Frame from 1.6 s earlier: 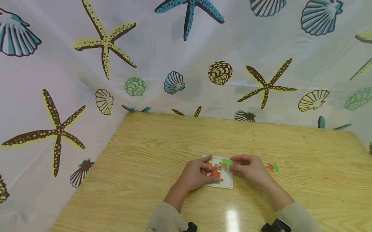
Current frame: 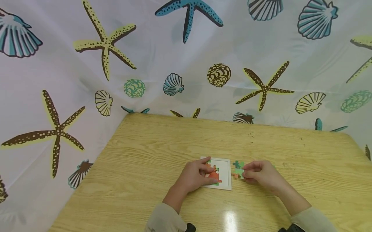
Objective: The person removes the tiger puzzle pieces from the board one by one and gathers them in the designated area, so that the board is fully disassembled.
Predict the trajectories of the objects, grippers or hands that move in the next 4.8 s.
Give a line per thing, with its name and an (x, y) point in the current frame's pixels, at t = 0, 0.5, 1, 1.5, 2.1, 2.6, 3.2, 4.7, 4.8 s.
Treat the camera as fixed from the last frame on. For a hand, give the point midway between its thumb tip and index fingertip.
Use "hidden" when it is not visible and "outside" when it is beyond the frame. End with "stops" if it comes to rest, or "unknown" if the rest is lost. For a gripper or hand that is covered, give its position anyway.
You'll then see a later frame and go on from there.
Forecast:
right hand: (227, 166) (228, 168) (228, 169) (227, 168) (220, 164) (214, 164) (207, 164) (205, 164) (204, 164)

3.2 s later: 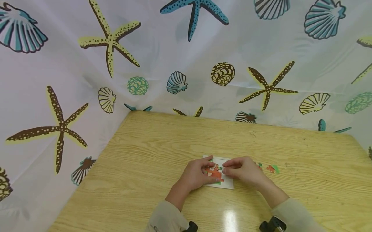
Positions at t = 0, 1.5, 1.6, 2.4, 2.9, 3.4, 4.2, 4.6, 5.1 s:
orange puzzle piece with part of the tiger's face: (216, 173) (216, 172) (216, 172) (217, 172) (220, 172) (223, 174) (228, 176) (232, 176) (235, 173)
right hand: (210, 163) (207, 163) (207, 163) (206, 161) (210, 161) (214, 163) (218, 165) (220, 165) (224, 164)

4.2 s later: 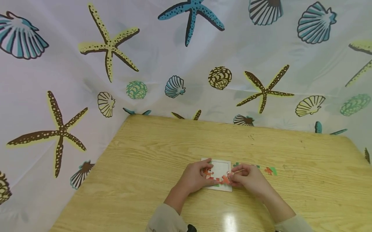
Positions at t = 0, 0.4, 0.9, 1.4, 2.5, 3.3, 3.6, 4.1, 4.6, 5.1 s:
orange puzzle piece with part of the tiger's face: (227, 179) (230, 178) (234, 176) (236, 175) (246, 171) (253, 173) (256, 173) (258, 177) stops
right hand: (216, 168) (218, 167) (222, 166) (225, 167) (235, 163) (242, 167) (244, 168) (245, 170) stops

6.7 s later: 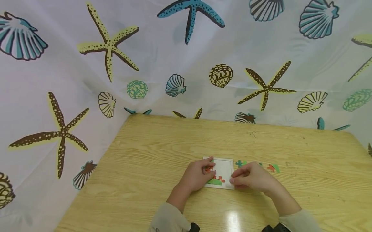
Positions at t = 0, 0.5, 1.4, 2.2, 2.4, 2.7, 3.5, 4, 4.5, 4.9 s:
orange puzzle piece with a green straight edge: (218, 181) (218, 181) (218, 181) (218, 180) (218, 179) (220, 178) (226, 174) (229, 171) (236, 169) (239, 169)
right hand: (216, 173) (212, 172) (210, 172) (209, 171) (210, 170) (211, 169) (218, 164) (222, 161) (227, 160) (229, 159)

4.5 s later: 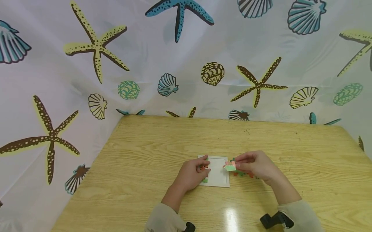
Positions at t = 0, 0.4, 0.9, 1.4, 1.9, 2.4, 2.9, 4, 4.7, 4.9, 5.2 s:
orange puzzle piece with a green straight edge: (230, 166) (234, 166) (241, 166) (246, 165) (254, 167) (259, 166) (265, 166) (273, 171) (272, 175) stops
right hand: (221, 158) (223, 157) (229, 157) (233, 157) (239, 159) (243, 159) (249, 159) (256, 164) (255, 168) stops

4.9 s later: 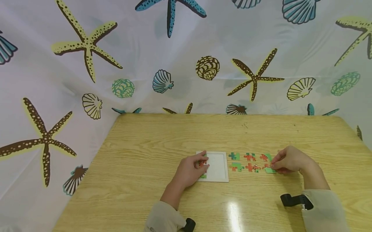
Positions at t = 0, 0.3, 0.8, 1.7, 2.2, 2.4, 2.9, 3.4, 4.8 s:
right hand: (254, 162) (254, 162) (248, 158) (231, 151) (221, 152) (217, 152) (206, 153) (198, 154) (194, 150)

